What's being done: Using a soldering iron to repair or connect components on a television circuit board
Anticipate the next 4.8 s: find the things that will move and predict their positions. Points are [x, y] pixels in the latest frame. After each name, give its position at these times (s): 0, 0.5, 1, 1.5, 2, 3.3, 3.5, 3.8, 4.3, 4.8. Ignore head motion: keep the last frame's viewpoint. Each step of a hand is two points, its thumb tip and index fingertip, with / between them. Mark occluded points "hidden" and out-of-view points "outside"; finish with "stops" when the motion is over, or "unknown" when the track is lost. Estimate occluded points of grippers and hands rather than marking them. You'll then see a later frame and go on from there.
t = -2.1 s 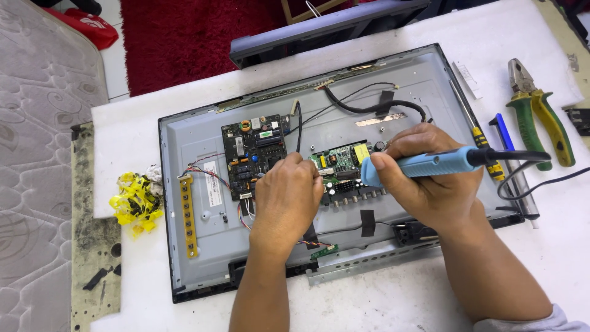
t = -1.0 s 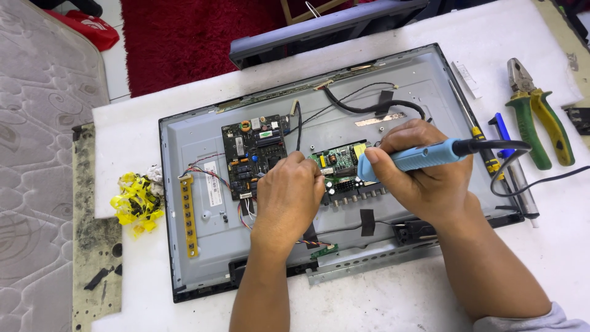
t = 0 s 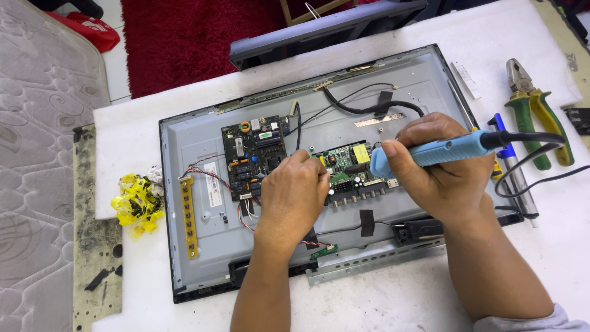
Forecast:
light blue soldering iron: [422, 155] [415, 155] [415, 151] [408, 155] [405, 160] [405, 159] [412, 154] [410, 156] [405, 161] [412, 161]
left hand: [323, 175]/[318, 179] [323, 178]/[315, 180] [320, 178]/[313, 182] [318, 182]/[312, 183] stops
right hand: [387, 142]/[405, 146] [381, 143]/[398, 144] [383, 139]/[398, 144] [376, 146]/[393, 148] [372, 150]/[389, 153] [371, 150]/[386, 153] [380, 145]/[397, 147] [377, 147]/[395, 149] [372, 152]/[387, 153] [377, 153]/[392, 153]

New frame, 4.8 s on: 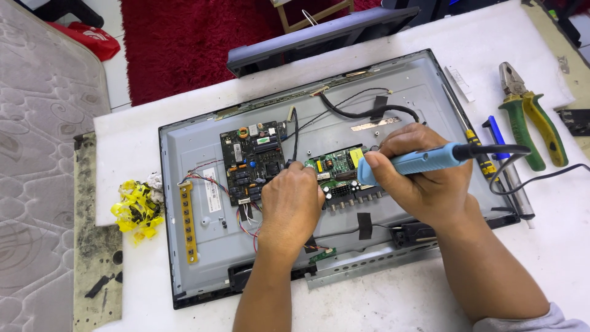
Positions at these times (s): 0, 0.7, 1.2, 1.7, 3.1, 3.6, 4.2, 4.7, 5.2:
light blue soldering iron: [405, 164] [394, 172] [404, 167] [400, 167] [417, 125] [414, 130] [397, 152] [402, 138] [418, 137]
right hand: [371, 156]/[386, 157] [357, 173]/[374, 167] [369, 161]/[385, 159] [364, 162]/[380, 161] [389, 112]/[402, 127] [384, 116]/[394, 132] [363, 140]/[376, 154] [372, 125]/[386, 140] [385, 122]/[395, 138]

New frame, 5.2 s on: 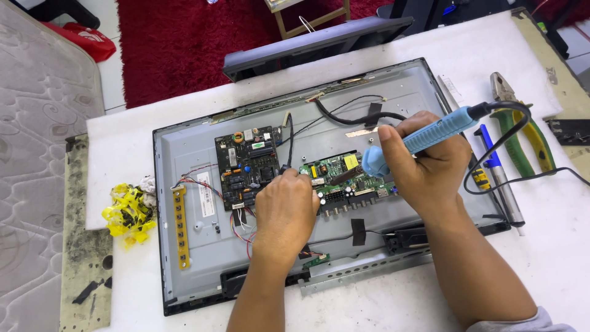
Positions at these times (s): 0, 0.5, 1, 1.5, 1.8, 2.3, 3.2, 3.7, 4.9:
light blue soldering iron: [412, 143] [407, 146] [402, 149] [393, 161] [411, 150] [401, 152] [425, 126] [419, 142] [423, 152]
left hand: [307, 193]/[303, 191] [308, 194]/[303, 191] [310, 195]/[305, 192] [310, 194]/[304, 192] [309, 196]/[303, 193] [309, 195]/[303, 194] [316, 190]/[313, 191] [323, 189]/[316, 187] [321, 187]/[316, 187]
right hand: [379, 127]/[390, 144] [374, 131]/[387, 147] [369, 134]/[381, 148] [359, 148]/[373, 161] [376, 132]/[389, 149] [366, 137]/[380, 153] [399, 106]/[407, 125] [386, 127]/[397, 142] [389, 135]/[404, 149]

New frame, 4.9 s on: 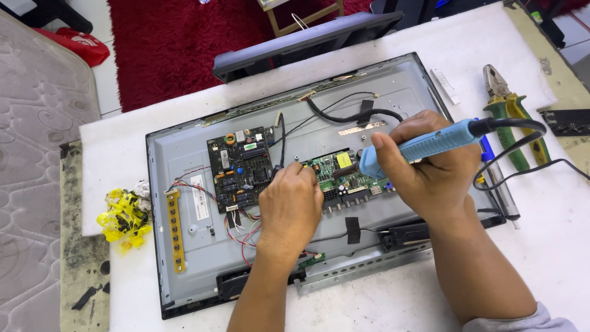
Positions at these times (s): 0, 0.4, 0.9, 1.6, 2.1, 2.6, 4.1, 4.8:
light blue soldering iron: [410, 150] [395, 154] [391, 153] [394, 136] [407, 144] [386, 154] [421, 143] [452, 120]
left hand: [314, 186]/[310, 187] [312, 186]/[309, 185] [319, 188]/[310, 192] [308, 187]/[299, 195] [308, 187]/[299, 195] [308, 187]/[297, 195] [311, 185]/[298, 190] [298, 178]/[297, 179]
right hand: [376, 134]/[392, 148] [362, 142]/[382, 154] [359, 140]/[379, 164] [365, 122]/[375, 139] [375, 128]/[386, 145] [355, 141]/[370, 156] [384, 129]/[401, 151] [413, 105]/[423, 127]

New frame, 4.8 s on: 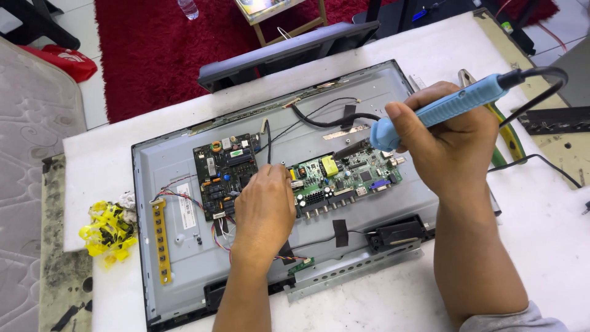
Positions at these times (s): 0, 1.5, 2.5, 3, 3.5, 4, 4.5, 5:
light blue soldering iron: [427, 116] [400, 132] [412, 147] [397, 179] [405, 186] [402, 192] [397, 193] [396, 195]
thin solder wire: hidden [290, 157] [287, 176] [291, 196] [299, 198] [306, 201] stops
left hand: [285, 182]/[285, 183] [261, 185]/[286, 167] [290, 165]/[286, 159] [286, 178]/[284, 181] [290, 187]/[293, 186] [296, 187]/[298, 189] stops
right hand: [390, 104]/[401, 125] [421, 120]/[403, 124] [445, 125]/[416, 137] [413, 175]/[402, 172] [426, 184]/[415, 183] [418, 190]/[409, 187] [411, 192]/[405, 188] [403, 194]/[400, 192]

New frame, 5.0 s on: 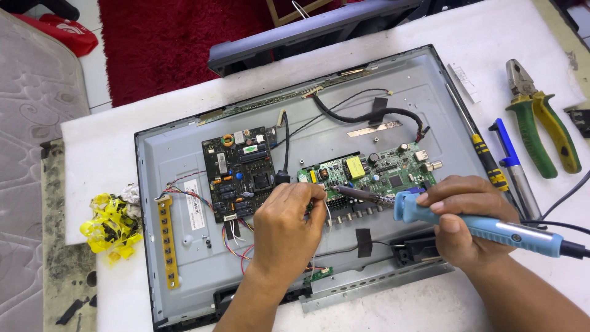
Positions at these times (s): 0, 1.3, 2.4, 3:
light blue soldering iron: [436, 213] [450, 217] [442, 211] [457, 168]
right hand: [446, 214]/[440, 209] [462, 217]/[458, 208] [436, 204]/[443, 197] [464, 145]/[454, 155]

